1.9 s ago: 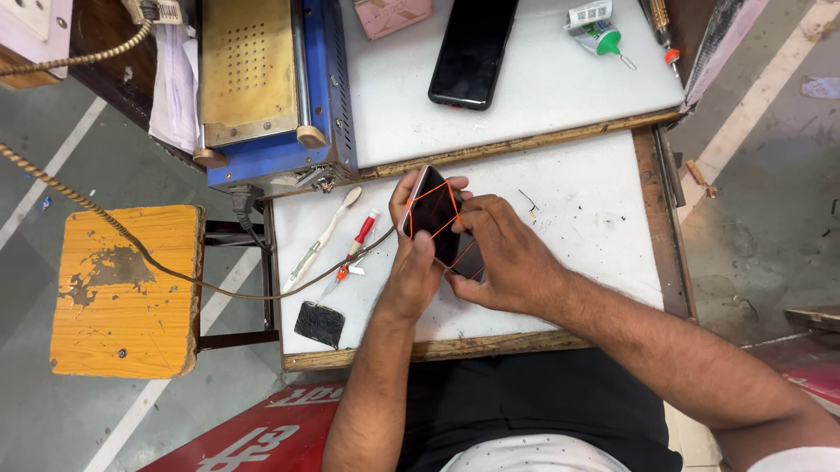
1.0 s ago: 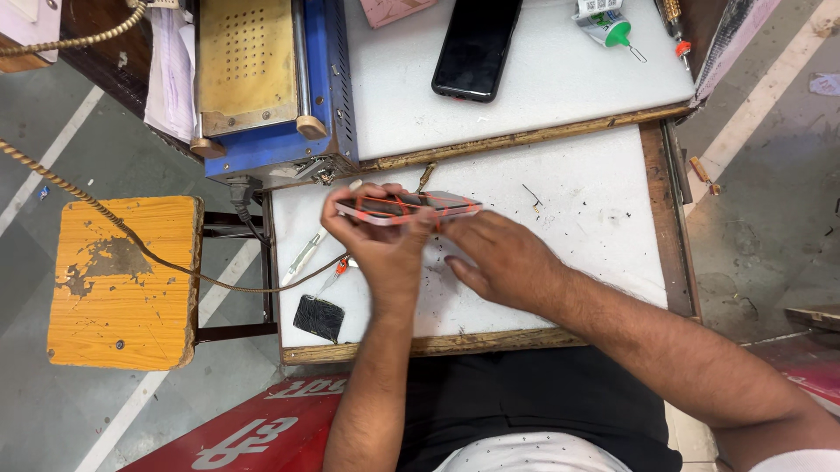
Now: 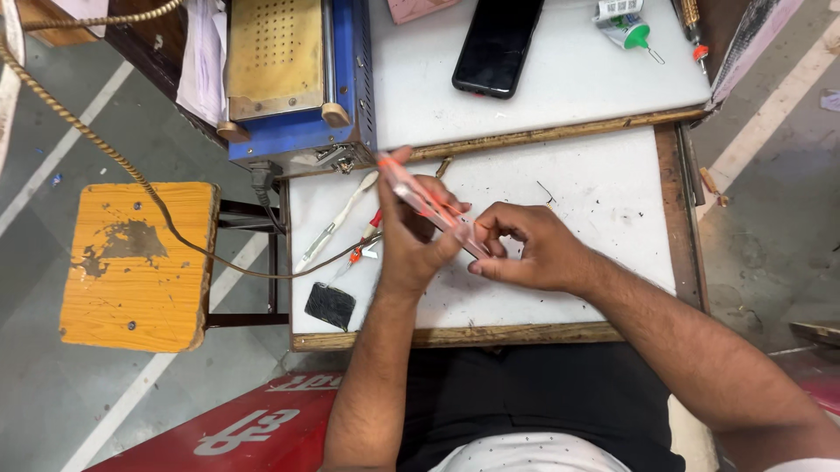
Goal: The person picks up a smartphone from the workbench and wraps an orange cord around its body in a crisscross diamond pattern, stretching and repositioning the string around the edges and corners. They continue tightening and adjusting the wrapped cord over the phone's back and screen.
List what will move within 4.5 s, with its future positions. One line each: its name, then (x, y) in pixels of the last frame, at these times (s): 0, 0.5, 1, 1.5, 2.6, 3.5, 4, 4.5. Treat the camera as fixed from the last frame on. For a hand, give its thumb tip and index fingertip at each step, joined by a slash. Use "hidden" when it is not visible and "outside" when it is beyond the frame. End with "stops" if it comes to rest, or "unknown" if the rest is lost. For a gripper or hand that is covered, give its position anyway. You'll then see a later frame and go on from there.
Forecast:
pink smartphone with black screen: (433, 207) (396, 191) (403, 164) (475, 194) (484, 195) (508, 223) stops
orange elastic cord: (428, 203) (389, 190) (403, 164) (474, 193) (483, 191) (508, 223) (505, 213) (510, 212)
left hand: (468, 227)/(407, 147) (440, 186)/(346, 162) (439, 162)/(353, 142) (435, 187)/(429, 154) (457, 180)/(442, 170) (488, 224)/(466, 211) (481, 217)/(469, 213) (483, 225)/(474, 213)
right hand: (475, 273)/(483, 246) (475, 253)/(467, 224) (495, 218)/(483, 189) (504, 192)/(492, 169) (509, 194)/(501, 153) (509, 199)/(503, 192) (544, 166)/(522, 188) (560, 165)/(539, 189)

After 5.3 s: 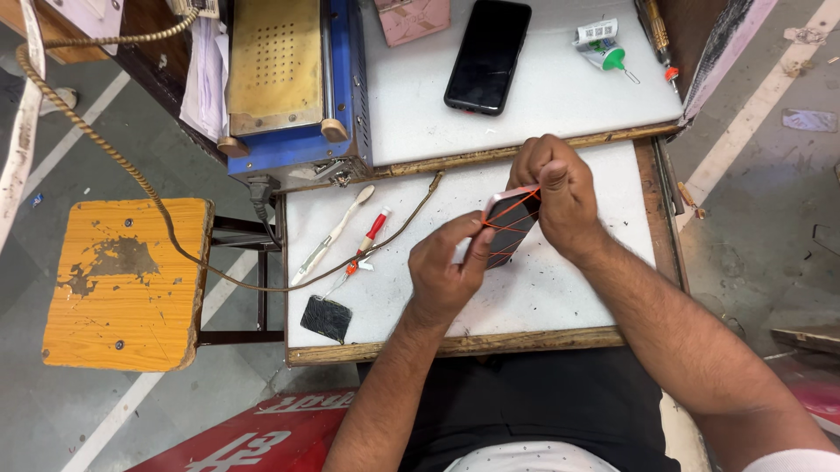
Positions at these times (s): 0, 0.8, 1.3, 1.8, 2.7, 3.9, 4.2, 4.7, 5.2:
pink smartphone with black screen: (507, 227) (472, 210) (475, 207) (476, 199) (460, 196) (441, 181) (450, 180) (468, 189) (465, 192)
orange elastic cord: (507, 223) (471, 209) (475, 206) (477, 197) (460, 195) (441, 181) (450, 180) (468, 187) (465, 192)
left hand: (490, 230)/(476, 219) (444, 220)/(442, 188) (452, 227)/(443, 190) (455, 238)/(451, 192) (428, 213)/(446, 183) (417, 212)/(418, 178) (433, 213)/(430, 180) (435, 229)/(427, 194) (437, 232)/(441, 226)
right hand: (557, 169)/(536, 183) (507, 174)/(487, 143) (505, 207)/(487, 151) (501, 189)/(489, 145) (502, 191)/(488, 150) (487, 206)/(473, 188) (505, 187)/(482, 190) (487, 178)/(470, 167) (486, 182)/(469, 166)

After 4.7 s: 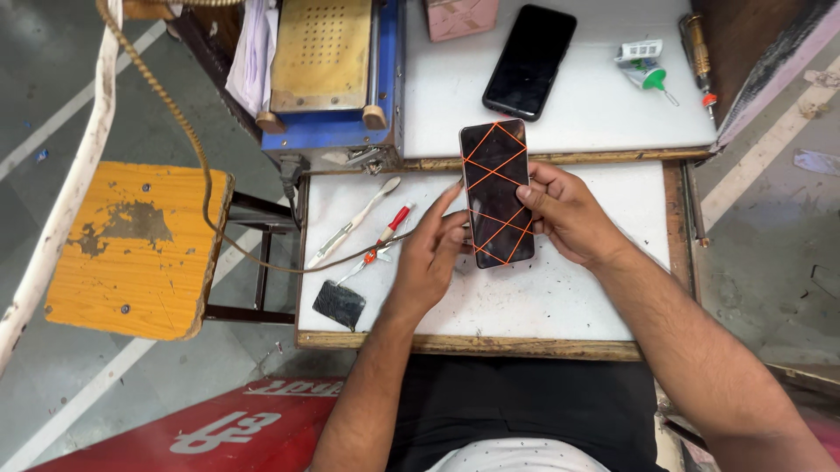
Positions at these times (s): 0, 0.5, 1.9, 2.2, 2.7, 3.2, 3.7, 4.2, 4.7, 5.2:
pink smartphone with black screen: (497, 194) (495, 197) (437, 174) (467, 186) (480, 194) (475, 199) (474, 199) (466, 204) (470, 202) (506, 205)
orange elastic cord: (497, 193) (495, 197) (437, 174) (467, 186) (480, 194) (475, 198) (474, 199) (466, 203) (470, 201) (511, 202)
left hand: (462, 230)/(456, 194) (464, 233)/(471, 228) (434, 211)/(439, 190) (454, 218)/(459, 198) (466, 228)/(457, 198) (448, 219)/(439, 212) (447, 218)/(439, 216) (440, 215)/(437, 188) (449, 221)/(442, 191) (473, 249)/(462, 224)
right hand: (517, 185)/(500, 172) (516, 189)/(499, 171) (498, 226)/(505, 211) (510, 203)/(492, 190) (506, 207)/(502, 187) (499, 213)/(496, 196) (498, 211)/(495, 197) (505, 212)/(488, 189) (502, 211)/(493, 190) (525, 193)/(509, 180)

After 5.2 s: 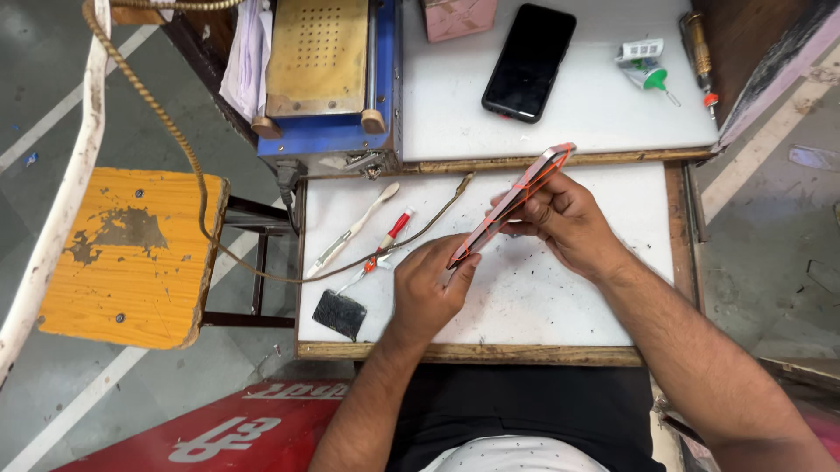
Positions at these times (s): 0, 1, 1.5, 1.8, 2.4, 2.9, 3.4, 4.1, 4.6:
pink smartphone with black screen: (508, 210) (537, 215) (549, 235) (540, 236) (547, 221) (537, 216) (564, 219) (543, 198) (495, 183)
orange elastic cord: (513, 207) (537, 215) (549, 235) (540, 238) (547, 219) (538, 215) (565, 217) (543, 198) (495, 183)
left hand: (475, 255)/(464, 231) (507, 297)/(500, 245) (544, 318)/(528, 274) (538, 309)/(524, 275) (549, 302)/(493, 230) (526, 294)/(508, 250) (550, 294)/(573, 269) (509, 244)/(501, 214) (444, 201)/(435, 173)
right hand: (527, 198)/(510, 185) (594, 164)/(526, 159) (591, 171)/(545, 194) (574, 170)/(525, 165) (607, 162)/(527, 154) (588, 162)/(540, 163) (585, 161)/(551, 137) (605, 153)/(568, 133) (569, 166)/(543, 150)

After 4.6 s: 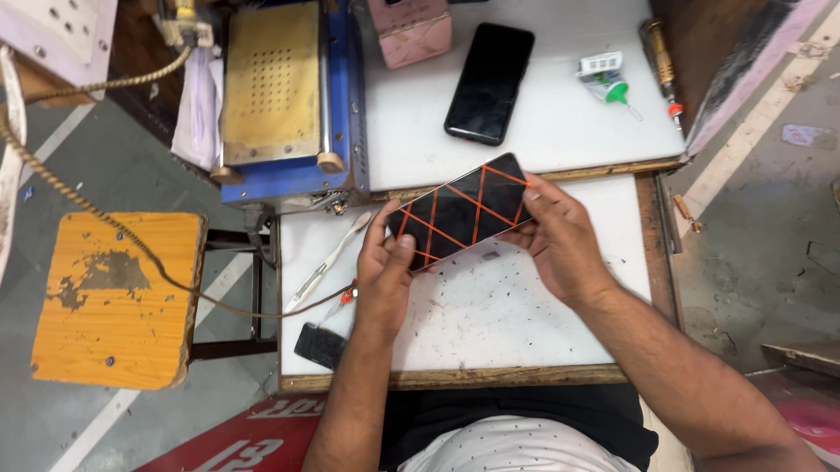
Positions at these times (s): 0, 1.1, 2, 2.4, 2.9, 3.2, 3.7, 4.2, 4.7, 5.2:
pink smartphone with black screen: (459, 212) (460, 233) (458, 236) (456, 238) (455, 235) (454, 236) (454, 235) (445, 245) (458, 247) (465, 243)
orange elastic cord: (459, 212) (464, 228) (462, 233) (459, 235) (458, 234) (456, 234) (457, 234) (442, 242) (456, 245) (464, 242)
left hand: (409, 235)/(401, 204) (474, 265)/(433, 225) (474, 265)/(430, 233) (468, 265)/(431, 234) (470, 263)/(428, 231) (468, 264)/(431, 231) (469, 263)/(428, 229) (459, 282)/(403, 220) (468, 286)/(425, 220) (481, 283)/(434, 221)
right hand: (530, 193)/(506, 175) (508, 206)/(483, 196) (514, 207)/(478, 202) (514, 212)/(474, 203) (515, 208)/(475, 202) (514, 210)/(474, 202) (509, 211)/(475, 202) (504, 224)/(487, 189) (473, 264)/(472, 205) (484, 250)/(488, 201)

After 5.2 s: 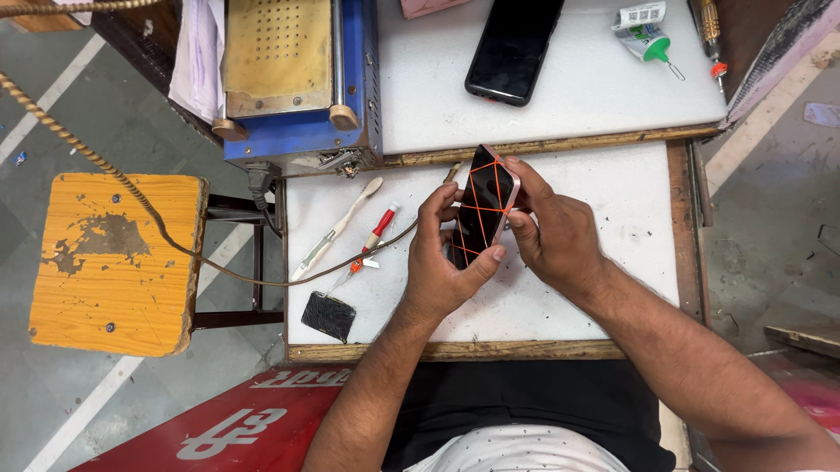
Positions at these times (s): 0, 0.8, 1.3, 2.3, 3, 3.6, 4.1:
pink smartphone with black screen: (483, 210) (506, 236) (514, 280) stops
orange elastic cord: (482, 208) (506, 236) (516, 280) stops
white toothbrush: (337, 228) (337, 228) (337, 228) (346, 227) (510, 180) (601, 130) (600, 138)
small red screwdriver: (373, 239) (373, 239) (373, 239) (379, 239) (515, 189) (661, 135) (655, 136)
braided gold charging cable: (201, 258) (201, 258) (201, 258) (201, 258) (298, 214) (338, 154) (296, 234)
left hand: (500, 251)/(452, 185) (510, 288)/(487, 208) (504, 231)/(504, 223) (364, 239)/(339, 217) (510, 198)/(517, 158) (391, 227)/(374, 184) (257, 260)/(279, 253)
right hand: (508, 215)/(513, 162) (605, 155)/(565, 134) (630, 124)/(603, 120) (559, 158)/(544, 158) (503, 222)/(498, 176) (645, 114)/(614, 129) (642, 116)/(610, 140)

